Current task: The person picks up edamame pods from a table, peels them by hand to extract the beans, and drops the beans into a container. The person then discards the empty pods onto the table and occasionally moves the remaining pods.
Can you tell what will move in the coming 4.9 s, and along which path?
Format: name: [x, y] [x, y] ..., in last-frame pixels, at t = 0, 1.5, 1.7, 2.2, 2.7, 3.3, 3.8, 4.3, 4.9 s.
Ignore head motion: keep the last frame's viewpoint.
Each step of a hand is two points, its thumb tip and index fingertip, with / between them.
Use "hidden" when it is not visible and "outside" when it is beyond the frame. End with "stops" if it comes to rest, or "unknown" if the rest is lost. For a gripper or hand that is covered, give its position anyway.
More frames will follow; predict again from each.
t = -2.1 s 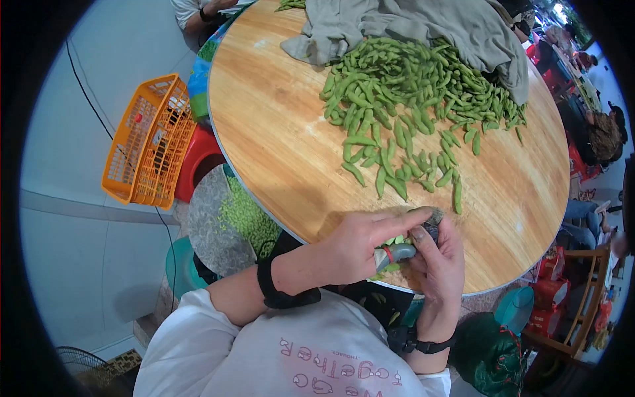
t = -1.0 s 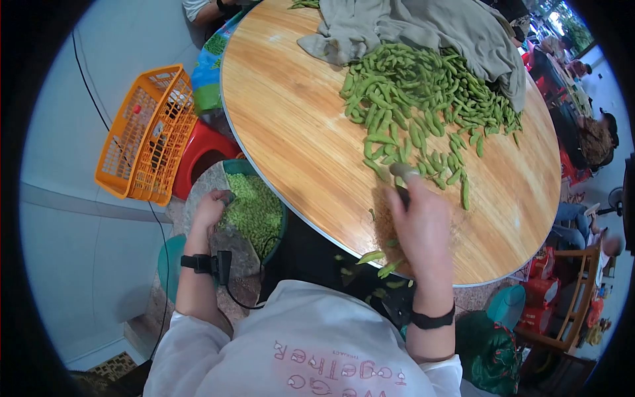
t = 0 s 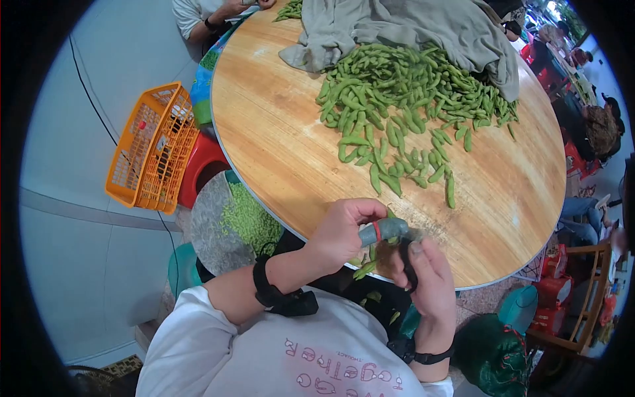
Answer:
green edamame pod: [391, 215] [384, 242] [380, 243] [387, 253] [385, 266] [362, 231] hidden hidden hidden
green edamame pod: [375, 179] [375, 179] [375, 179] [375, 179] [375, 179] [373, 180] [382, 243] [391, 225] [389, 224]
left hand: [392, 232]/[391, 230] [370, 253]/[375, 243] [369, 236]/[377, 242] [388, 244]/[392, 233] [378, 253]/[385, 243] [342, 221]/[357, 212] [368, 248]/[380, 231] [388, 232]/[385, 224] [393, 245]/[395, 227]
right hand: [418, 239]/[404, 253] [390, 257]/[381, 253] [394, 256]/[383, 253] [389, 252]/[394, 247] [397, 261]/[383, 259] [368, 196]/[385, 194] [388, 244]/[387, 242] [412, 247]/[399, 266] [401, 246]/[399, 252]

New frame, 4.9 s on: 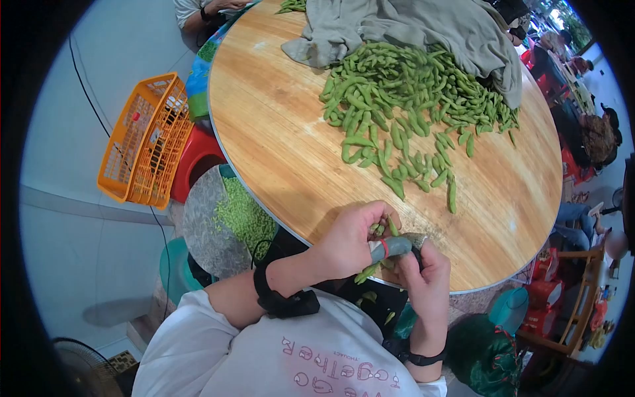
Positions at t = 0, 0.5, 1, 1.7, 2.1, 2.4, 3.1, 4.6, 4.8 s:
green edamame pod: [392, 228] [397, 241] [392, 231] hidden hidden hidden hidden hidden hidden
green edamame pod: [394, 187] [394, 187] [394, 187] [395, 187] [396, 230] [398, 230] [396, 227] [390, 249] [376, 236]
left hand: [397, 251]/[399, 232] [393, 253]/[402, 243] [387, 242]/[406, 224] [347, 188]/[353, 184] [378, 235]/[399, 220] [396, 226]/[400, 222] [399, 246]/[401, 231] [382, 240]/[388, 233] [363, 227]/[370, 219]
right hand: [404, 251]/[402, 257] [401, 252]/[394, 255] [409, 238]/[401, 238] [389, 210]/[399, 202] [399, 228]/[400, 227] [418, 240]/[402, 247] [406, 245]/[401, 245] [394, 250]/[402, 245] [386, 246]/[392, 238]

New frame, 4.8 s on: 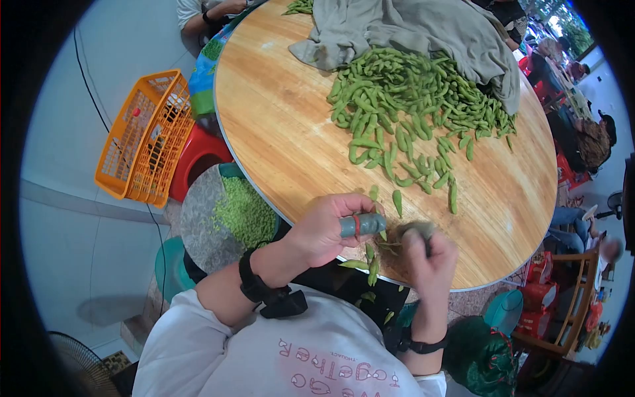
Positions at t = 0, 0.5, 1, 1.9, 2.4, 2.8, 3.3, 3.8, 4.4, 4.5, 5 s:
green edamame pod: [398, 202] [397, 240] [397, 239] [396, 223] [402, 242] hidden hidden hidden hidden hidden hidden
curved green edamame pod: [404, 182] [404, 182] [404, 182] [404, 182] [403, 202] [399, 243] [410, 246] [404, 233] [396, 252] hidden hidden
green edamame pod: hidden hidden hidden hidden hidden [430, 191] [430, 191] [430, 191] [432, 186] [434, 185] [405, 238]
handful of shelled beans: hidden hidden [368, 222] [375, 226] [369, 235] [373, 226] [374, 236] [381, 228] [377, 229] [377, 229] hidden
left hand: [373, 224]/[380, 216] [381, 242]/[402, 224] [390, 233]/[394, 229] [396, 243]/[399, 229] [383, 245]/[399, 227] [398, 235]/[403, 234] [402, 248]/[402, 247] [402, 245]/[407, 230] [385, 242]/[403, 235] [395, 243]/[410, 231] [396, 234]/[403, 220]
right hand: [394, 244]/[400, 236] [401, 232]/[405, 238] [417, 248]/[405, 264] [407, 239]/[399, 244] [408, 211]/[415, 204] [416, 247]/[404, 256] [407, 253]/[400, 265] [413, 241]/[403, 246] [435, 199]/[443, 197] [437, 201]/[446, 198] [422, 244]/[405, 250]

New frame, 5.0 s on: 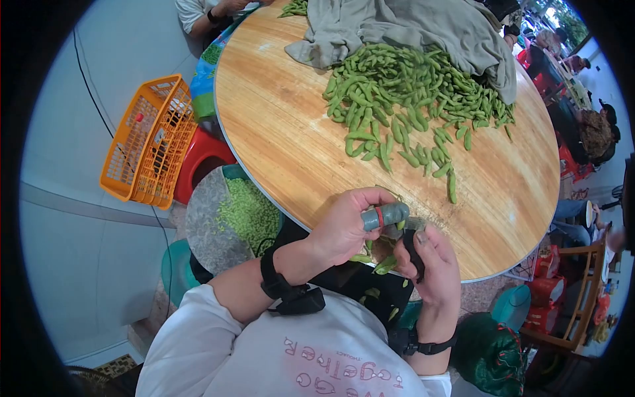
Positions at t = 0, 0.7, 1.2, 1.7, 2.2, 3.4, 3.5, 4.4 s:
green edamame pod: [400, 224] [402, 236] [396, 237] [400, 215] [396, 239] hidden hidden hidden
long green edamame pod: [452, 187] [452, 187] [452, 187] [452, 187] [452, 187] [403, 239] [402, 243] [409, 187]
left hand: [392, 221]/[399, 208] [394, 237]/[400, 227] [384, 220]/[394, 208] [389, 230]/[399, 213] [371, 205]/[388, 189] [404, 228]/[407, 229] [398, 225]/[404, 229] [402, 202]/[414, 180]
right hand: [418, 231]/[401, 237] [412, 238]/[400, 237] [413, 227]/[408, 226] [409, 217]/[410, 215] [416, 221]/[423, 227] [411, 241]/[401, 247] [411, 244]/[400, 249] [403, 213]/[407, 211]

